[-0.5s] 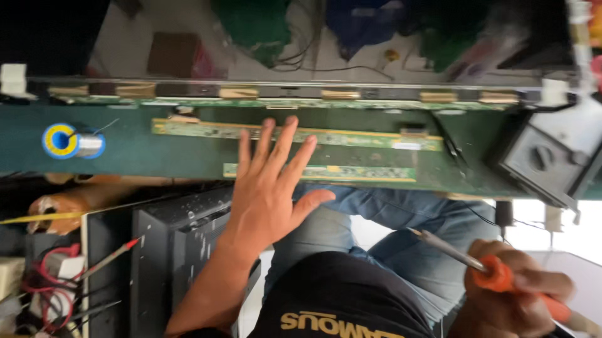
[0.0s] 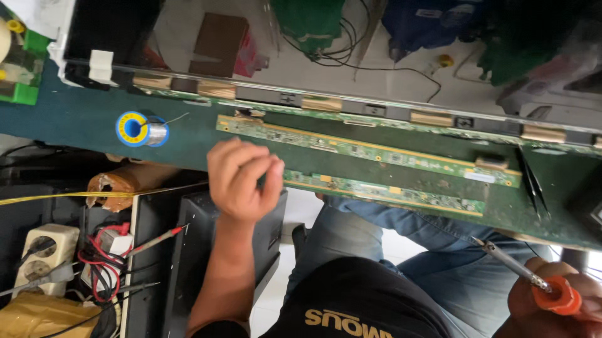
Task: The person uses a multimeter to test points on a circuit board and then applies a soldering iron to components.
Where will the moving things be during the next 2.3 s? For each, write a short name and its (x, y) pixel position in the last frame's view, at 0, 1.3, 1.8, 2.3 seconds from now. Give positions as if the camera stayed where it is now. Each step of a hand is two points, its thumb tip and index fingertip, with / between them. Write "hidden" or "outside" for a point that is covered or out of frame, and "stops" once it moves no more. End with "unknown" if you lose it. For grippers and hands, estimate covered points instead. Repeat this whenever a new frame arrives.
orange-handled soldering iron: (553, 293) (517, 263) stops
left hand: (278, 170)/(276, 164) (298, 171)/(296, 152) (278, 153)/(277, 139) (278, 154)/(276, 137)
right hand: (591, 264)/(578, 288) (548, 277)/(489, 207) (574, 276)/(498, 210) (559, 242)/(545, 228)

